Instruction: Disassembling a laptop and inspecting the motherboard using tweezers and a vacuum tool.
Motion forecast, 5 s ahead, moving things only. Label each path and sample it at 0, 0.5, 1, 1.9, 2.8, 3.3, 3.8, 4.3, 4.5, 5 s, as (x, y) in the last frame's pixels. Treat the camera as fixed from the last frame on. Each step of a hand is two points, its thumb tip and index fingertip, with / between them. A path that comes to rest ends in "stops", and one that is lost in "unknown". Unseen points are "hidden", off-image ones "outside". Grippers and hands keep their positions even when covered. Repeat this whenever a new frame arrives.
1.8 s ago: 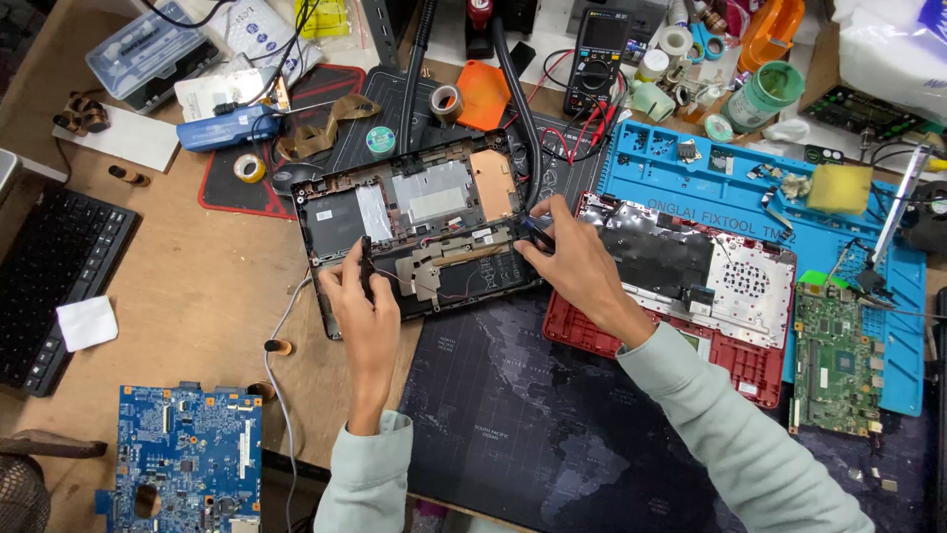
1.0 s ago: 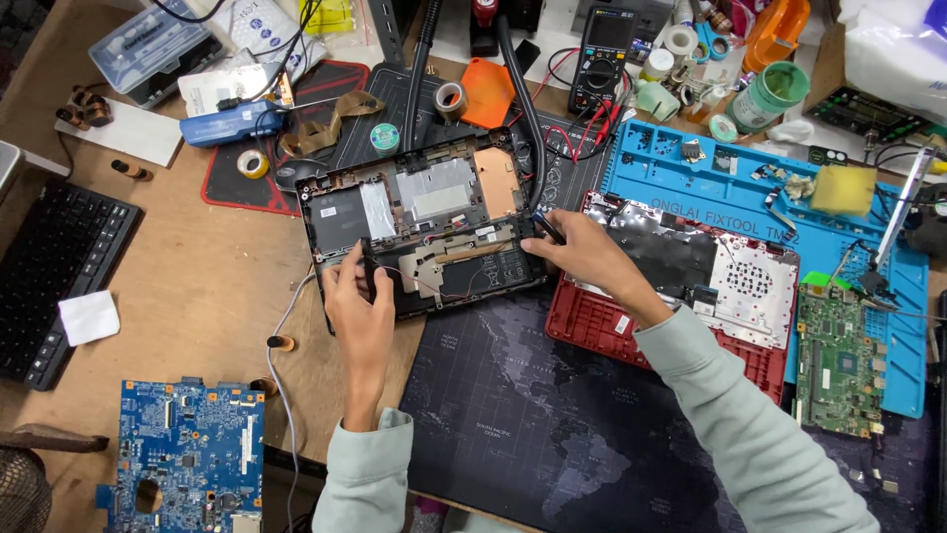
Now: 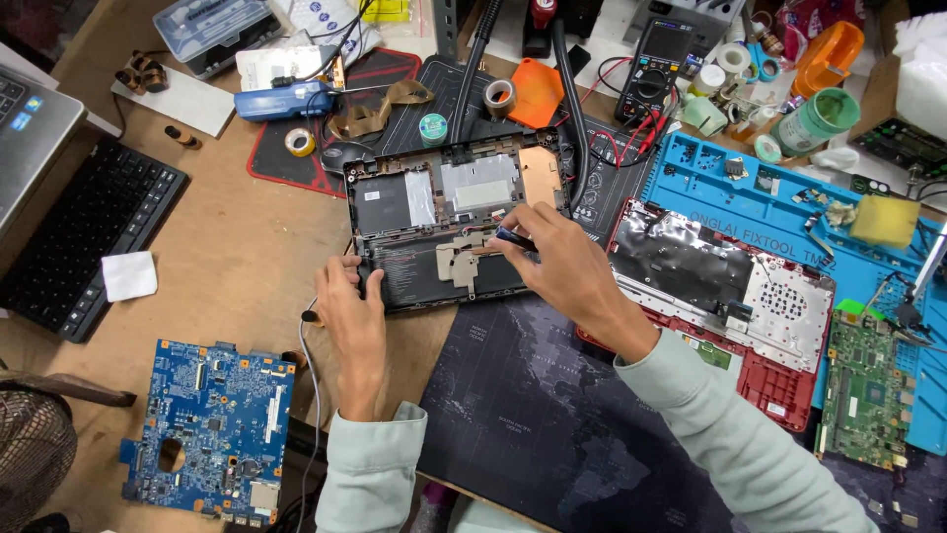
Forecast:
black laptop bottom case: (459, 222) (462, 222) (468, 222) (461, 220) (260, 226) (225, 237) (198, 230) (206, 236) (202, 232) (202, 225)
dark blue precision screwdriver: (515, 238) (571, 215) (589, 228) (597, 220) (382, 189) (336, 221) (307, 247) (313, 248) (314, 219) (307, 170)
left hand: (376, 273)/(357, 263) (369, 270)/(353, 258) (364, 266)/(355, 251) (355, 268)/(345, 243) (168, 298)/(159, 286) (117, 269)/(108, 262) (82, 255)/(75, 239) (81, 251)/(87, 254) (82, 262)/(92, 286) (138, 291)/(160, 325)
right hand: (497, 245)/(504, 236) (548, 225)/(560, 215) (575, 233)/(579, 231) (570, 235)/(571, 220) (370, 204)/(374, 196) (328, 247)/(338, 239) (300, 256)/(326, 257) (303, 260)/(327, 261) (305, 236)/(321, 211) (314, 189)/(305, 158)

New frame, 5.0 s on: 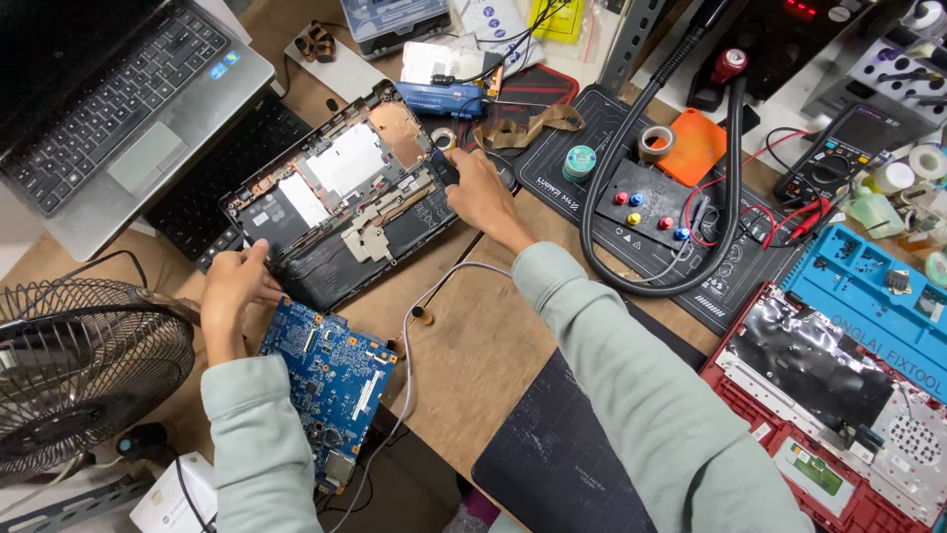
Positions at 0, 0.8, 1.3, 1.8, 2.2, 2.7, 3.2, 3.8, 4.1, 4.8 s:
black laptop bottom case: (343, 200) (354, 223) (356, 221) (361, 210) stops
dark blue precision screwdriver: (445, 169) (477, 218) (443, 220) (387, 296) (363, 321) (363, 299) (351, 300) (442, 254) (566, 241) outside
blue motherboard: (323, 388) (323, 388) (323, 388) (323, 388) (316, 384) (304, 354) (303, 354) (281, 372) (281, 372) hidden
left hand: (272, 245)/(281, 279) (256, 251)/(263, 286) (260, 239)/(246, 239) (270, 259)/(261, 251) (286, 297)/(282, 297) (288, 272)/(281, 275) (282, 275)/(277, 280) (359, 240)/(348, 240) (483, 225)/(479, 221) (836, 184)/(830, 190)
right hand: (448, 188)/(446, 157) (456, 211)/(445, 182) (443, 248)/(441, 199) (380, 318)/(382, 300) (360, 340)/(355, 327) (356, 320)/(351, 308) (346, 328)/(341, 319) (420, 258)/(425, 258) (568, 255)/(547, 240) outside

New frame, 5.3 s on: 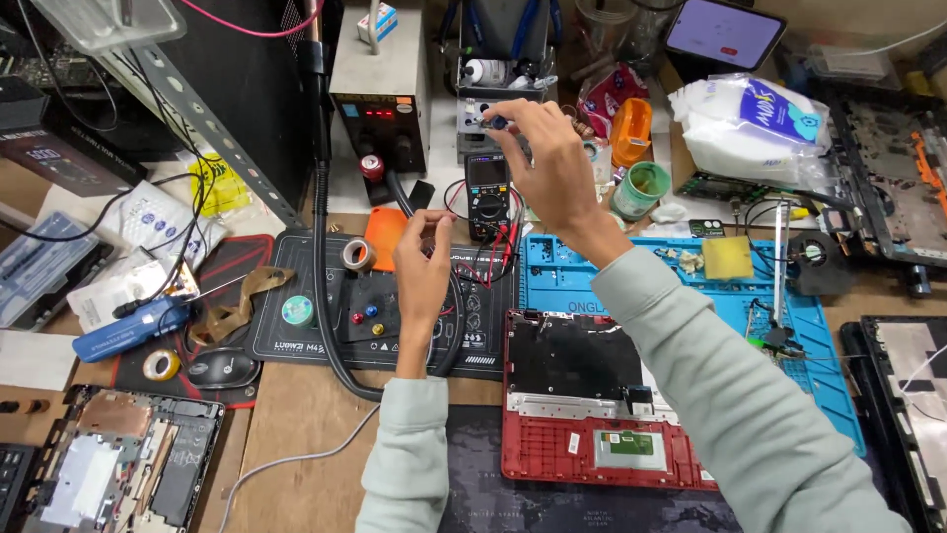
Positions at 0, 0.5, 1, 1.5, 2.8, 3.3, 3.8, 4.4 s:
dark blue precision screwdriver: (497, 123) (483, 119) (471, 130) stops
red laptop palmrest: (621, 400) (621, 400) (621, 400) (621, 400) (621, 400) (614, 403) (605, 409) (517, 428)
left hand: (444, 221)/(456, 221) (452, 220)/(464, 223) (445, 219)/(458, 221) (504, 231)/(508, 234) (544, 421)/(531, 385) (527, 399)/(510, 368) (510, 394)/(519, 383) (392, 418)/(413, 410)
right hand: (493, 131)/(485, 120) (483, 126)/(481, 115) (499, 135)/(466, 129) (561, 225)/(554, 210) (713, 491)/(723, 451) (697, 491)/(706, 453) (709, 488)/(711, 453) (643, 463)/(630, 426)

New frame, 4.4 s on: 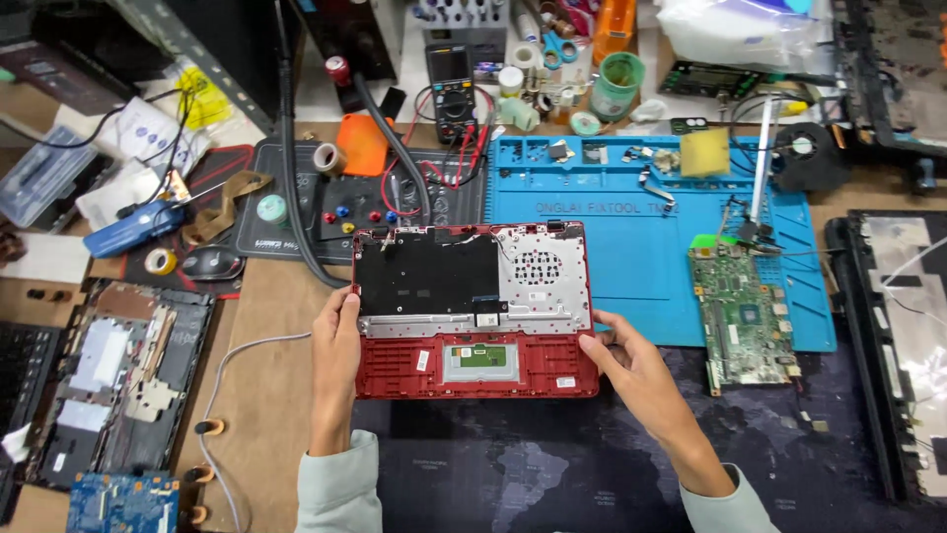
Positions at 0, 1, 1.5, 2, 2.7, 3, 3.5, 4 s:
red laptop palmrest: (473, 312) (329, 372) (317, 365) stops
green motherboard: (743, 318) (743, 318) (743, 318) (743, 318) (743, 318) (733, 305) stops
left hand: (352, 295)/(374, 292) (216, 330)/(225, 324) (225, 308)/(229, 300) (338, 267)/(327, 244) (602, 295)/(609, 282) stops
right hand: (587, 340)/(584, 312) (404, 399)/(424, 418) (384, 408)/(411, 428) (420, 391)/(436, 398) (701, 317)/(761, 290) (705, 323)/(784, 292) (708, 321)/(785, 285) (705, 324)/(781, 293)

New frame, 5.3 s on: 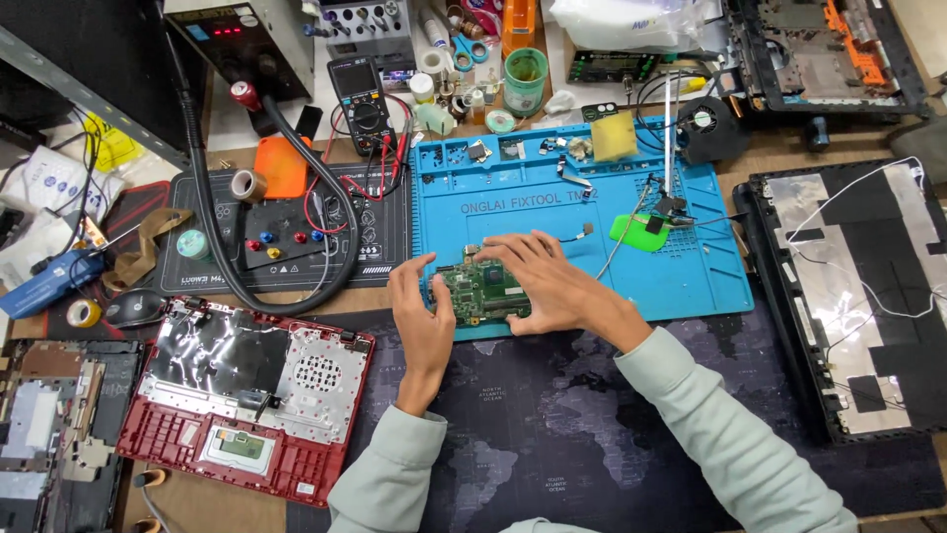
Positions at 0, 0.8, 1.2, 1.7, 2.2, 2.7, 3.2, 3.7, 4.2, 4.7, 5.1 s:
small ribbon cable: (577, 234) (548, 238) (547, 238) (546, 239) (547, 241) (548, 241) (549, 240) (556, 230) (576, 142) (576, 179) (576, 179)
yellow sponge: (613, 135) (613, 135) (613, 135) (613, 135) (613, 135) (613, 135) (613, 135) (613, 135) (613, 135) (635, 131) (612, 122)
left hand: (430, 277)/(432, 255) (557, 294)/(526, 245) stops
right hand: (510, 324)/(477, 258) (550, 239)/(546, 238) (550, 238)/(551, 240) (552, 236)/(552, 239) (552, 240)/(553, 242) (555, 239)/(554, 243) (557, 234)/(556, 239) (561, 227)/(559, 230) (576, 143)/(575, 136) (622, 137)/(623, 140) (588, 146)/(585, 141)

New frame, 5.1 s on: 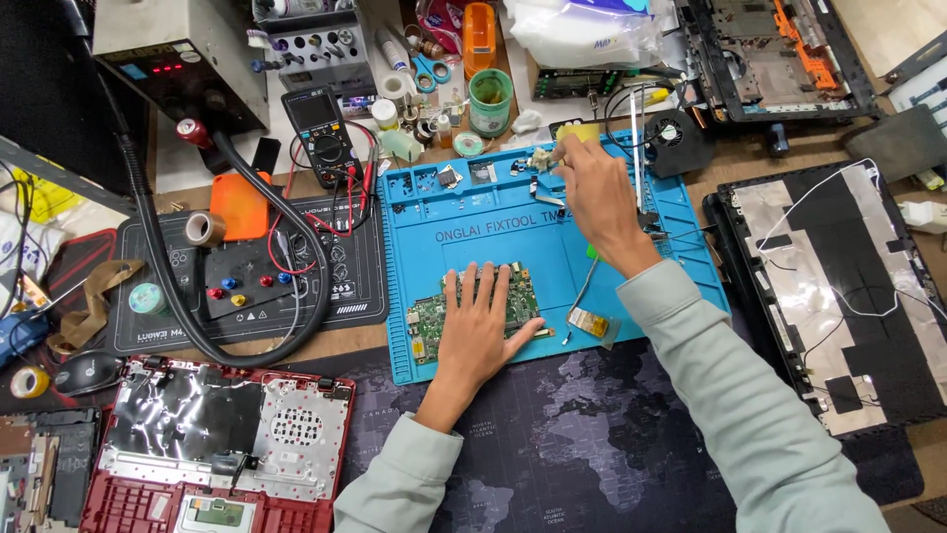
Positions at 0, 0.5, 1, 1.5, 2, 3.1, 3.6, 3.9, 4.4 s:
green motherboard: (473, 314) (473, 314) (473, 314) (482, 305) (484, 298) (470, 291) (463, 291) stops
display cable with yellow-taped end: (582, 295) (582, 295) (582, 295) (585, 308) (634, 309) (621, 300) stops
small ribbon cable: (547, 198) (545, 196) (561, 166) (548, 172) stops
left hand: (542, 323)/(505, 272) (543, 323)/(505, 271) (542, 323)/(506, 271) (502, 345)/(477, 268) (482, 337)/(486, 262) (448, 281)/(441, 254) (445, 271)/(445, 250) (445, 272)/(442, 254) (403, 206)/(408, 200)
right hand: (557, 165)/(553, 160) (548, 203)/(558, 198) (563, 165)/(562, 162) (589, 292)/(574, 286) (646, 298)/(633, 301) (539, 312)/(531, 300) (529, 312)/(520, 298) (529, 313)/(520, 299) (479, 233)/(476, 226)

